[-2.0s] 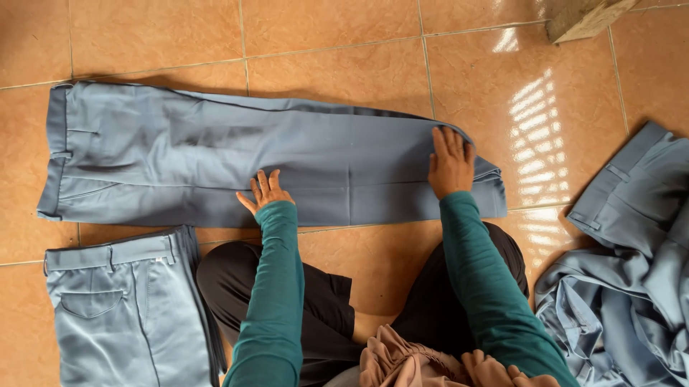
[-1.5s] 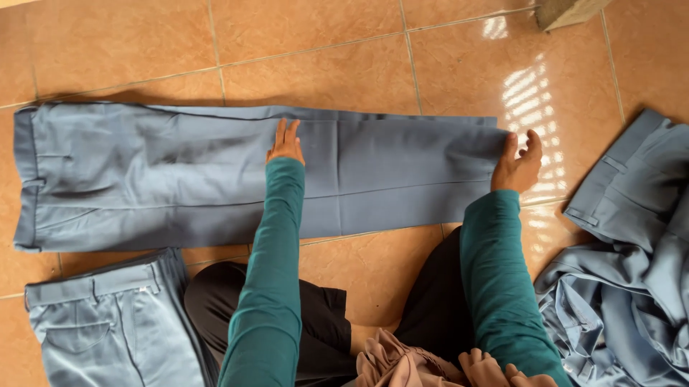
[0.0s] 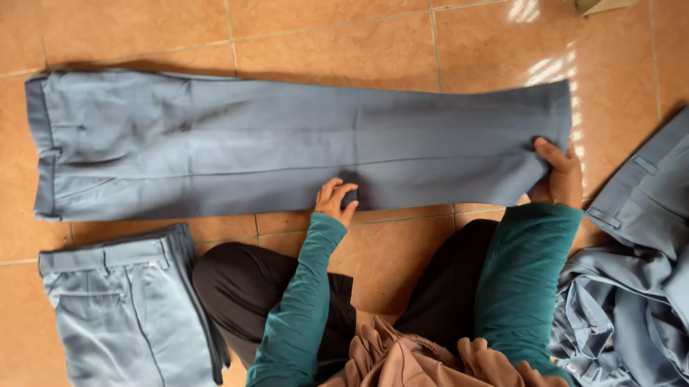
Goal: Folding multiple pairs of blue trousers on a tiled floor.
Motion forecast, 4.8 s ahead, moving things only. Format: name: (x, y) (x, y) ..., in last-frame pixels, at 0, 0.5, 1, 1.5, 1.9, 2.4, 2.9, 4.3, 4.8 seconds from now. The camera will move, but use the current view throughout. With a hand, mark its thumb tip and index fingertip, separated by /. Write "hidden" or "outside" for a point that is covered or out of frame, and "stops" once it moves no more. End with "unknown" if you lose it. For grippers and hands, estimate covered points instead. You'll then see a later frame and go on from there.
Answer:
blue trousers: (301, 145) (311, 153) (346, 163) (285, 161) (278, 154) (274, 154) (268, 156) (289, 163) (343, 183)
left hand: (354, 203)/(354, 189) (372, 215)/(370, 215) (425, 240)/(435, 206) (306, 167)/(327, 166) (320, 177)/(303, 168) (357, 176)/(357, 147) (354, 169)/(341, 144) (348, 207)/(332, 187) (393, 267)/(393, 232)
right hand: (538, 141)/(548, 126) (561, 148)/(562, 133) (558, 150)/(553, 147) (349, 193)/(361, 148) (390, 167)/(393, 148) (357, 175)/(362, 150) (389, 169)/(399, 145) (450, 217)/(459, 229) (393, 173)/(412, 184)

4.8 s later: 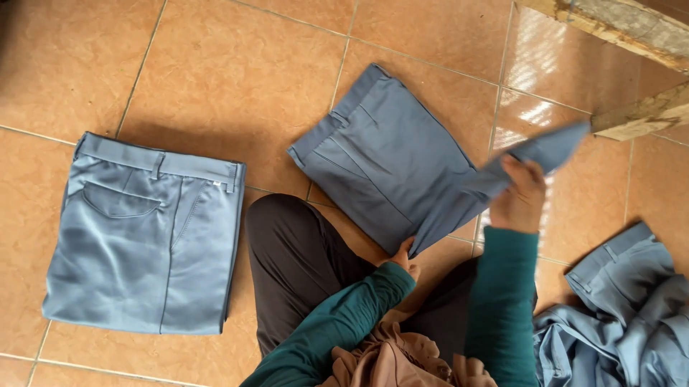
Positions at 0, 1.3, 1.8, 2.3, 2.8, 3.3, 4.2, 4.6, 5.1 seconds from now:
blue trousers: (415, 172) (418, 165) (420, 169) (416, 166) (419, 159) (417, 165) (418, 169) (418, 172) (425, 170)
left hand: (408, 267)/(416, 238) (386, 169)/(377, 173) (394, 159)/(383, 154) (347, 169)/(336, 164) (396, 175)/(402, 151) (365, 158)/(358, 138) (369, 172)/(363, 151) stops
right hand: (503, 161)/(519, 170) (420, 233)/(407, 229) (387, 197)/(393, 205) (398, 233)/(407, 245) (433, 194)/(434, 183) (452, 206)/(470, 198) (428, 153)/(440, 135) (468, 144)/(472, 133) (475, 149)/(486, 143)

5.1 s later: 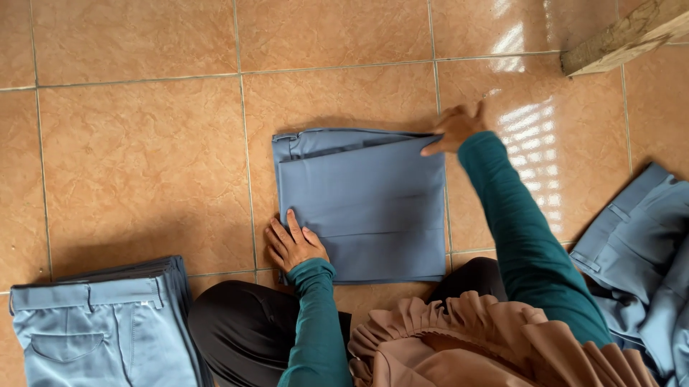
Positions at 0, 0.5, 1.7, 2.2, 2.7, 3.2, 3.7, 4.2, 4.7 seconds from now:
blue trousers: (361, 206) (358, 205) (362, 208) (331, 235) (299, 234) (335, 192) (341, 185) stops
left hand: (302, 230)/(288, 211) (304, 231)/(289, 213) (312, 224)/(284, 222) (282, 260)/(287, 246) (336, 238)/(284, 203) (343, 244)/(337, 225) (278, 240)/(267, 214) (270, 249)/(257, 229) (273, 238)/(262, 229)
right hand: (420, 152)/(435, 135) (381, 183)/(394, 161) (364, 294)/(392, 247) (394, 287)/(373, 254) (368, 275)/(374, 246) (393, 258)/(402, 235) (408, 255)/(413, 247) (410, 261)/(416, 256) (415, 263)/(423, 255)

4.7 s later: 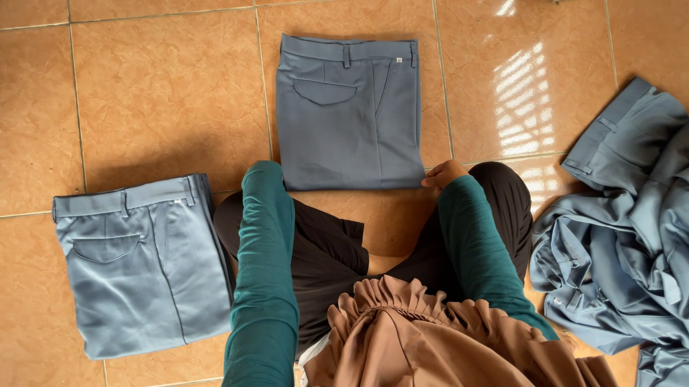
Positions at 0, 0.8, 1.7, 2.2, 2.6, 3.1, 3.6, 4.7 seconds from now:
blue trousers: (349, 114) (353, 125) (350, 120) (352, 122) (353, 124) (355, 124) (307, 148) (151, 277)
left hand: (288, 170)/(277, 165) (279, 152)/(278, 153) (404, 170)/(412, 148) (288, 136)/(269, 122) (296, 139)/(278, 134) (305, 140)/(289, 142) (251, 118)/(231, 118) (99, 305)/(44, 325)
right hand: (421, 184)/(428, 179) (423, 136)/(426, 140) (415, 131)/(422, 112) (413, 133)/(422, 115) (413, 131)/(423, 117) (399, 128)/(418, 127) (329, 129)/(348, 123) (202, 282)/(218, 253)

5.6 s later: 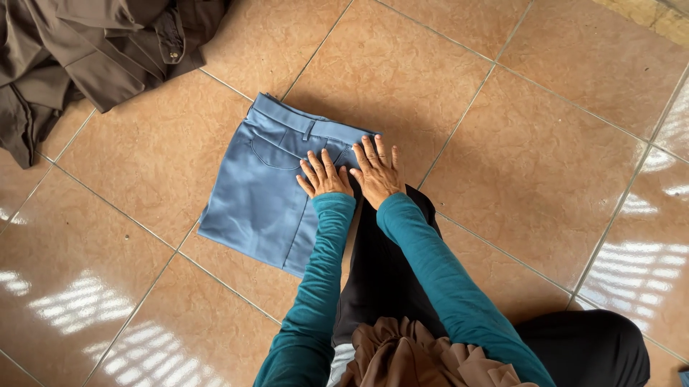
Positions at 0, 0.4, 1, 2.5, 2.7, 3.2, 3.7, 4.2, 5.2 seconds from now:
blue trousers: (282, 183) (397, 173) stops
left hand: (345, 169)/(322, 151) (409, 160)/(393, 135) (484, 197)/(474, 174) outside outside outside outside/(688, 386) outside (613, 290)/(610, 263)
right hand: (352, 170)/(355, 145) (412, 168)/(423, 146) (490, 203)/(509, 187) outside outside outside outside outside (686, 368)/outside

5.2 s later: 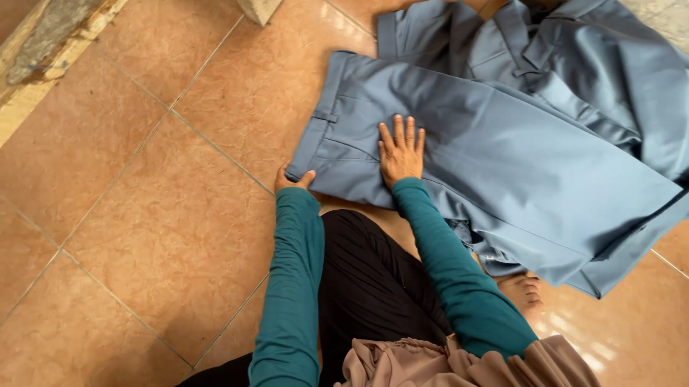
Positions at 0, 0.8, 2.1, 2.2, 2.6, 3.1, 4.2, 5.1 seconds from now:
blue trousers: (484, 156) (346, 178) (177, 265) (158, 285) (132, 308) (132, 307) (125, 314) (142, 296)
left hand: (314, 170)/(291, 161) (259, 204)/(244, 192) (191, 275)/(169, 265) (173, 297)/(153, 286) (214, 247)/(189, 242) (178, 271)/(156, 263) (179, 262)/(154, 259) (187, 268)/(167, 259)
right hand: (380, 143)/(381, 124) (272, 167)/(262, 171) (253, 230)/(232, 227) (241, 244)/(223, 239) (229, 241)/(212, 240) (334, 158)/(315, 149) (298, 172)/(314, 160) (317, 161)/(321, 136)

